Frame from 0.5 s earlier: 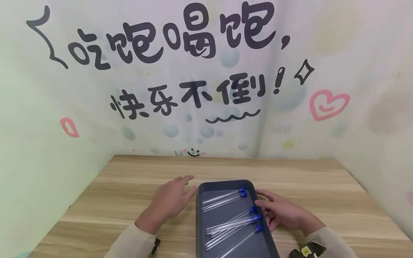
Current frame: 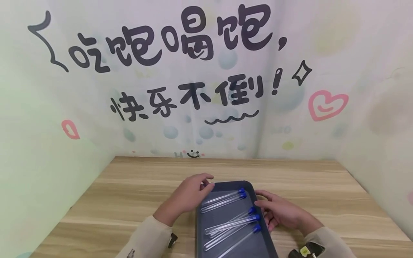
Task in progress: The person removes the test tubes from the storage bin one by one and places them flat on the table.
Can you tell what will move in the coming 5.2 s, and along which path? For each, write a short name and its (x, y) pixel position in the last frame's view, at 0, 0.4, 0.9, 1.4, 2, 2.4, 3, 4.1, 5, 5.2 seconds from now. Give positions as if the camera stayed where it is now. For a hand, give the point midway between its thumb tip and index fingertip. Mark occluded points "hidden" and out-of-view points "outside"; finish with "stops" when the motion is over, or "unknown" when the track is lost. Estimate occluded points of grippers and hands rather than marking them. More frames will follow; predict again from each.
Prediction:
left hand: (214, 181) (222, 188) (220, 195) (219, 198) stops

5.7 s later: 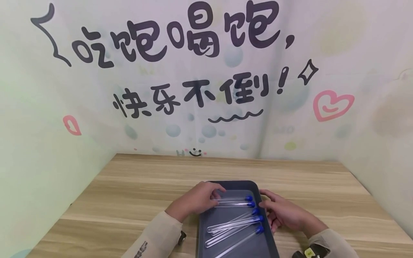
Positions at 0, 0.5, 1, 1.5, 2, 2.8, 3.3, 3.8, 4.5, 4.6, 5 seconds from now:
clear test tube with blue cap: (230, 200) (231, 201) (231, 195) (216, 188) (212, 184) (200, 182) (197, 184) (190, 184) (187, 186) (187, 187) (190, 191)
left hand: (221, 196) (221, 198) (220, 192) (206, 185) (200, 183) (190, 179) (188, 187) (180, 187) (179, 190) (180, 192) (180, 200)
right hand: (257, 197) (257, 196) (258, 196) (261, 196) (264, 195) stops

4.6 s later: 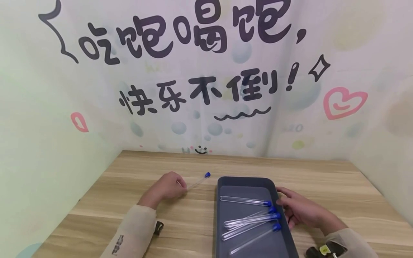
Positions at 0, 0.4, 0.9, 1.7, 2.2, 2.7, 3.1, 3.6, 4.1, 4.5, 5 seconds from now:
clear test tube with blue cap: (193, 186) (195, 189) (195, 194) (199, 196) (200, 197) (200, 197) (211, 199) stops
left hand: (185, 190) (186, 198) (190, 204) (191, 204) (194, 207) (197, 201) (211, 190) (231, 190) (242, 197) (240, 200) (240, 202)

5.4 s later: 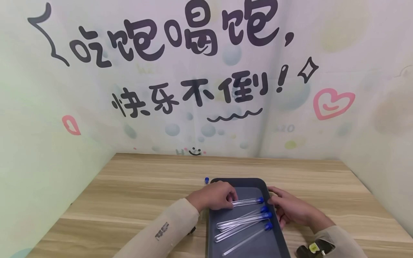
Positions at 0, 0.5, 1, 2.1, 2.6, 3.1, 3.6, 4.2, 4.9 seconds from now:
clear test tube with blue cap: (238, 203) (241, 199) (234, 188) (203, 180) (197, 186) (194, 193) (196, 197) stops
left hand: (233, 204) (235, 202) (229, 192) (203, 183) (196, 185) (195, 189) (197, 193) (198, 192) (218, 191)

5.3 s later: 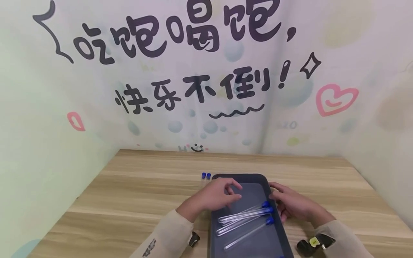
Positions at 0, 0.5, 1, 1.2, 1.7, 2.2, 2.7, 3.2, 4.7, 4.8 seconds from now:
clear test tube with blue cap: (246, 215) (246, 215) (246, 215) (246, 215) (245, 215) (244, 215) (243, 214) (245, 213) (246, 199) (245, 197)
left hand: (240, 194) (245, 199) (244, 207) (244, 208) (243, 209) (244, 212) (242, 213) (242, 213) (243, 197) (243, 195)

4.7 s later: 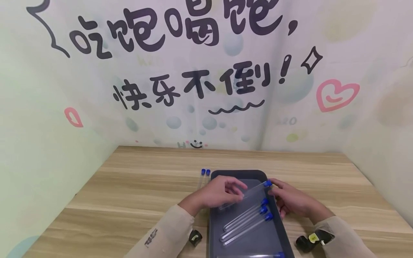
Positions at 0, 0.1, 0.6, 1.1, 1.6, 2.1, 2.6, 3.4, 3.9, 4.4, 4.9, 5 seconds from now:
clear test tube with blue cap: (246, 196) (245, 194) (239, 181) (232, 178) (215, 173) (209, 178) (202, 179) (190, 185) (188, 188) stops
left hand: (243, 194) (242, 191) (239, 180) (231, 176) (215, 173) (208, 177) (203, 177) (191, 179) (190, 182) (191, 186) (192, 184) (191, 183)

